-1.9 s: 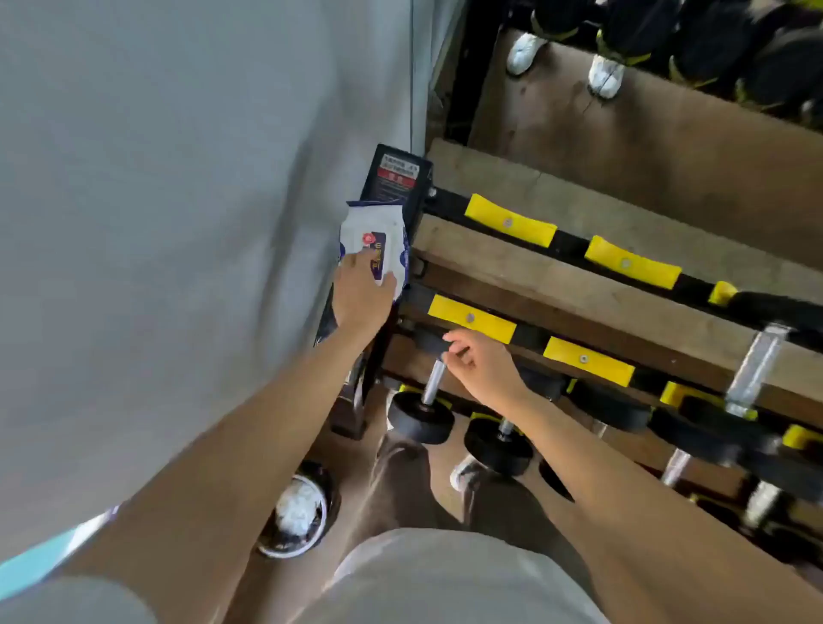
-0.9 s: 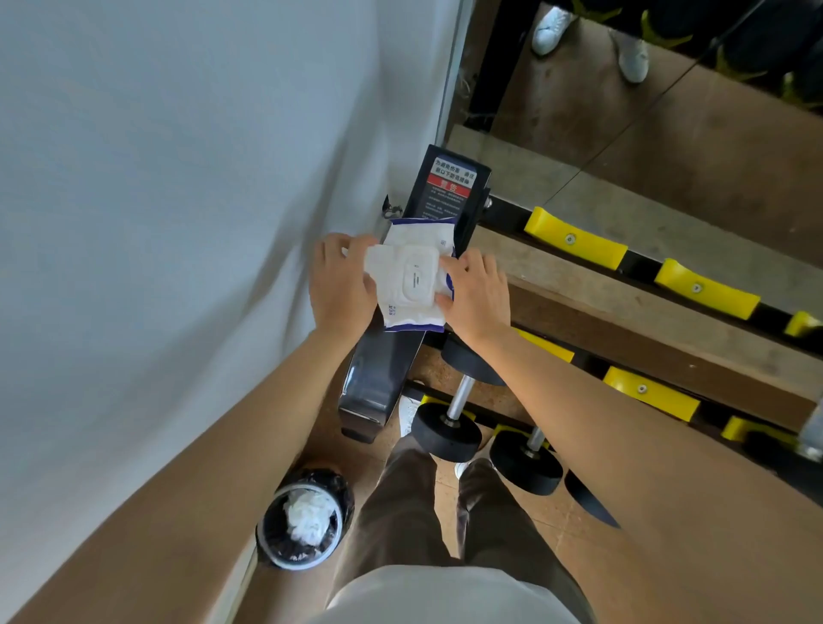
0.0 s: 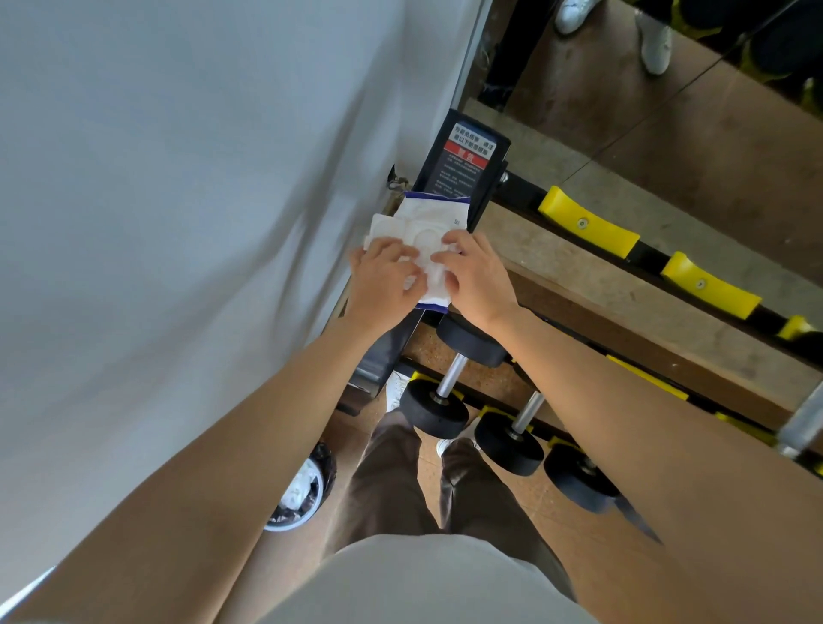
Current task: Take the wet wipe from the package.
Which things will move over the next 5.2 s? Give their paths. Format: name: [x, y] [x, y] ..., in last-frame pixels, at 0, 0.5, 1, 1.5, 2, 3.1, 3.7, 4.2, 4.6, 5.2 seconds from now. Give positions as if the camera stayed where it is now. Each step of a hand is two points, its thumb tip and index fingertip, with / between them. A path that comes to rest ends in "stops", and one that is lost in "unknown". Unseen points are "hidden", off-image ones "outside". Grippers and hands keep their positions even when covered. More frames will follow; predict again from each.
white and blue wet wipe package: [427, 251] [429, 251] [422, 253] [418, 253] [419, 253] [423, 253] [428, 257] [428, 256] [425, 253] [434, 222]
white wet wipe: hidden hidden hidden hidden [403, 254] [380, 268] [458, 311] [448, 326] [441, 331] [467, 308]
left hand: [422, 272]/[414, 274] [423, 243]/[414, 247] [415, 250]/[405, 247] [418, 258]/[411, 263] [404, 252]/[406, 255] [354, 225]/[373, 234] [430, 266]/[401, 215] [430, 233]/[403, 213] [420, 284]/[425, 248] [431, 271]/[435, 221]
right hand: [447, 274]/[439, 260] [446, 275]/[444, 252] [433, 266]/[439, 250] [429, 260]/[437, 251] [424, 257]/[440, 252] [424, 259]/[423, 241] [471, 294]/[447, 277] [455, 304]/[437, 262] [449, 315]/[441, 268] [473, 296]/[462, 285]

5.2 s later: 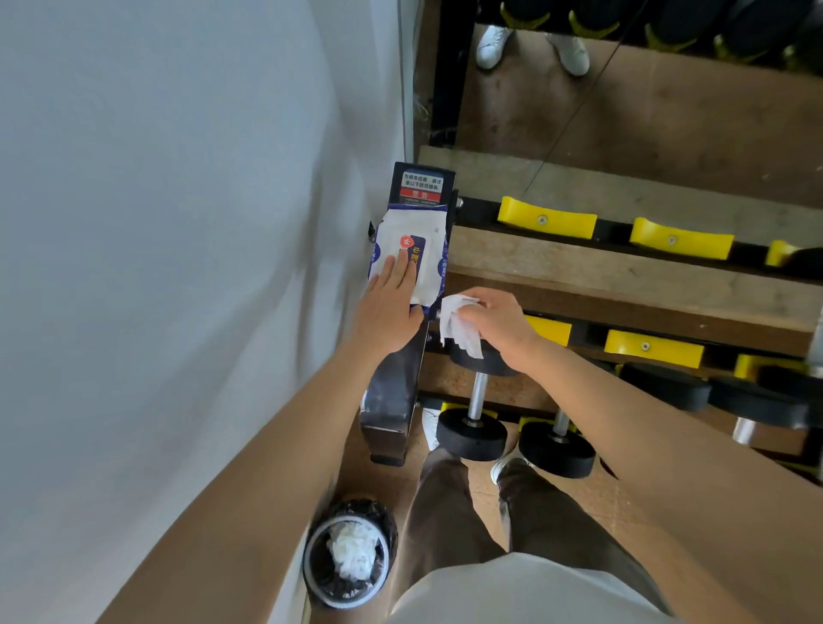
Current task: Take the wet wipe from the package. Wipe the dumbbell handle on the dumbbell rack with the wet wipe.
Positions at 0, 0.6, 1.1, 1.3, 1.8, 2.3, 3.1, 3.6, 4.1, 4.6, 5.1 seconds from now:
white wet wipe: [459, 323] [520, 357] [701, 469] [810, 521] outside outside outside outside outside outside outside
left hand: [420, 300]/[411, 256] [497, 335]/[504, 340] [692, 434]/[681, 440] outside/[777, 469] outside outside outside outside outside outside outside
right hand: [462, 311]/[448, 304] [525, 374]/[523, 342] [734, 506]/[721, 458] outside/[822, 526] outside outside outside outside outside outside outside

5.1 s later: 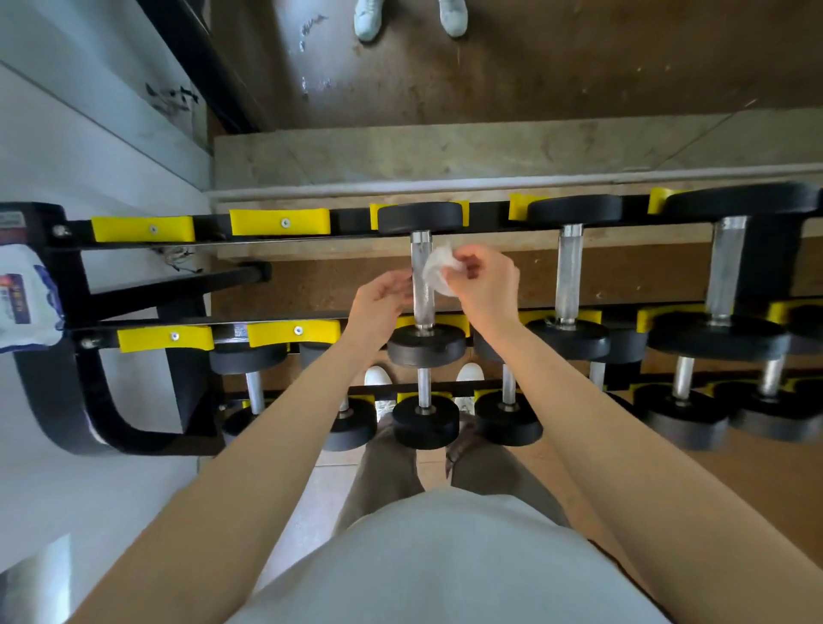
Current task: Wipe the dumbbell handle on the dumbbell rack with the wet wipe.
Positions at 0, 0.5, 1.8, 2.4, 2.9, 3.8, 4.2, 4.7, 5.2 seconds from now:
white wet wipe: [441, 269] [419, 307] [424, 300] [428, 306] [420, 298] [404, 303] [408, 251] [423, 249] [416, 253]
left hand: [402, 301]/[415, 279] [420, 320]/[417, 290] [422, 320]/[422, 311] [413, 312]/[416, 296] [405, 289]/[409, 284] [397, 298]/[398, 290] [392, 257]/[388, 252] [401, 253]/[403, 245] [397, 258]/[396, 259]
right hand: [447, 269]/[451, 255] [427, 313]/[419, 298] [430, 319]/[439, 277] [429, 301]/[430, 285] [449, 282]/[443, 275] [433, 286]/[428, 295] [431, 251]/[432, 246] [446, 245]/[444, 251] [442, 246]/[438, 251]

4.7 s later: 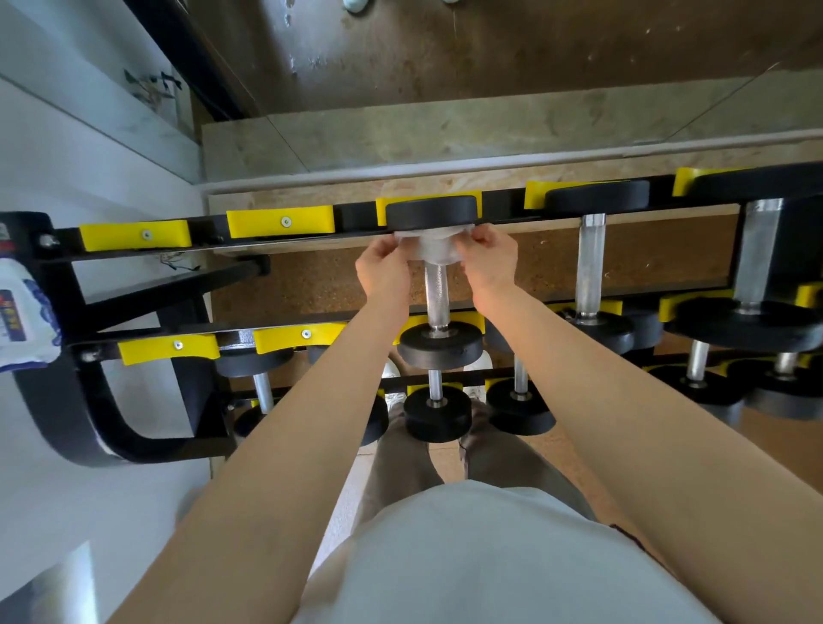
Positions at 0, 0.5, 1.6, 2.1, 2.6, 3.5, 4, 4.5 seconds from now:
white wet wipe: [435, 246] [428, 249] [444, 296] [428, 324] [437, 308] [416, 248] [424, 253] [418, 278]
left hand: [411, 250]/[414, 242] [407, 256]/[407, 257] [405, 301]/[411, 295] [389, 326]/[397, 319] [394, 299]/[396, 297] [399, 239]/[401, 242] [406, 252]/[409, 249] [393, 270]/[395, 270]
right hand: [459, 240]/[458, 247] [456, 242]/[452, 247] [478, 291]/[476, 281] [458, 325]/[452, 317] [463, 304]/[467, 306] [440, 232]/[436, 236] [451, 246]/[448, 240] [453, 283]/[444, 275]

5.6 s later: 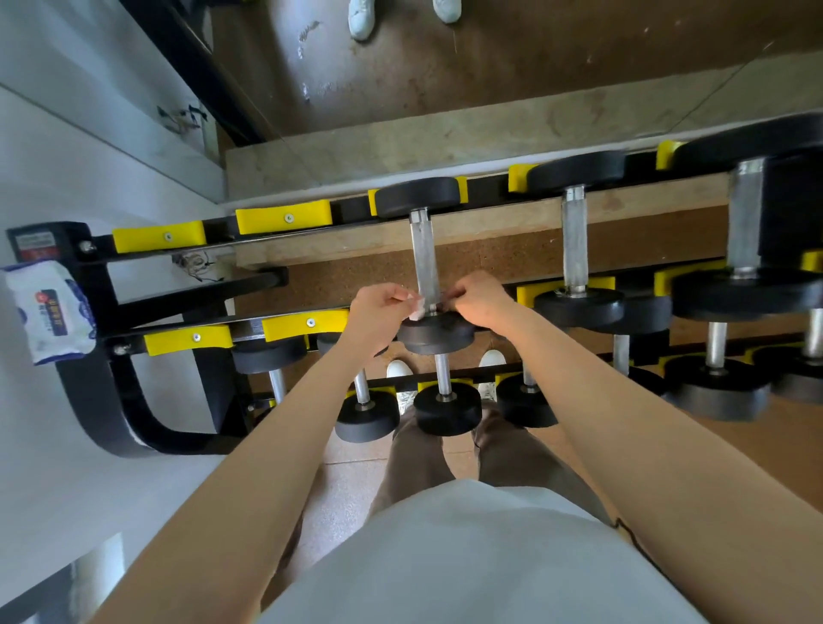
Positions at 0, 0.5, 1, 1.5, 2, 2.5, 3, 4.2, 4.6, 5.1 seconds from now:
white wet wipe: [423, 308] [507, 290] [558, 248] [578, 270] [594, 266] [597, 213] [593, 227] [583, 204] [590, 198] [583, 204]
left hand: [412, 304]/[419, 302] [496, 288]/[511, 289] [557, 247]/[539, 232] [572, 266]/[566, 267] [594, 270]/[584, 269] [577, 267]/[577, 248] [570, 270]/[571, 252] [567, 211]/[558, 203] [576, 200]/[563, 199] [557, 211]/[551, 213]
right hand: [447, 302]/[440, 301] [515, 303]/[509, 275] [569, 292]/[597, 265] [568, 288]/[593, 265] [578, 294]/[605, 248] [600, 216]/[599, 211] [594, 235]/[585, 223] [605, 201]/[595, 192] [618, 195]/[621, 191] [612, 200]/[609, 200]

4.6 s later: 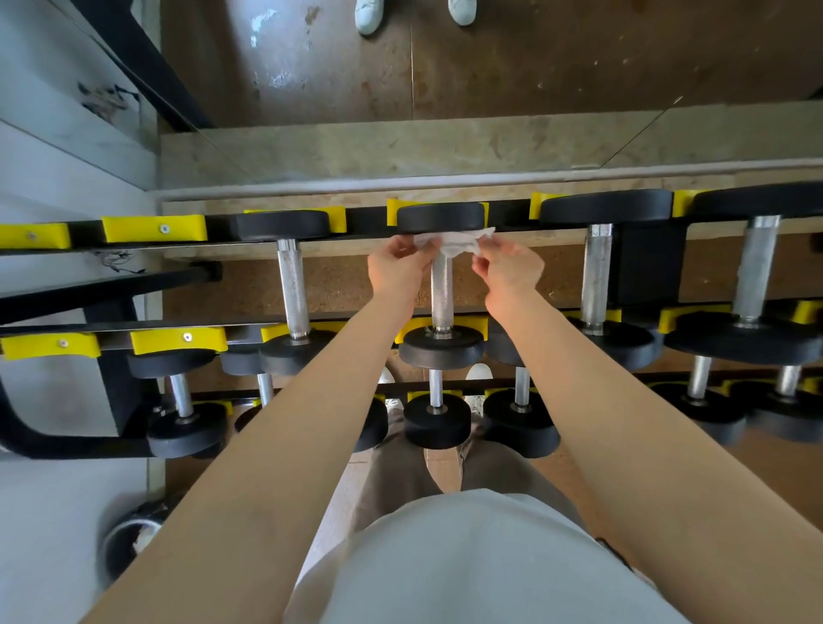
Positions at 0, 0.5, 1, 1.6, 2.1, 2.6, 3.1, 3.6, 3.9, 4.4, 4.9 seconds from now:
white wet wipe: [453, 243] [451, 246] [443, 261] [439, 303] [454, 323] [480, 296] [466, 247] [449, 247] [426, 253] [423, 278] [419, 316]
left hand: [437, 244]/[427, 242] [424, 252]/[422, 252] [416, 261]/[413, 261] [411, 295]/[408, 294] [430, 327]/[426, 320] [431, 278]/[426, 282] [423, 255]/[437, 248] [423, 248]/[427, 247] [400, 253]/[409, 249] [399, 284]/[400, 275] [397, 319]/[398, 315]
right hand: [480, 243]/[481, 239] [478, 246]/[478, 245] [471, 268]/[473, 262] [465, 304]/[468, 298] [485, 326]/[481, 319] [517, 287]/[520, 262] [478, 241]/[475, 233] [464, 247]/[466, 237] [460, 263]/[461, 252] [460, 289]/[461, 270] [459, 311]/[453, 307]

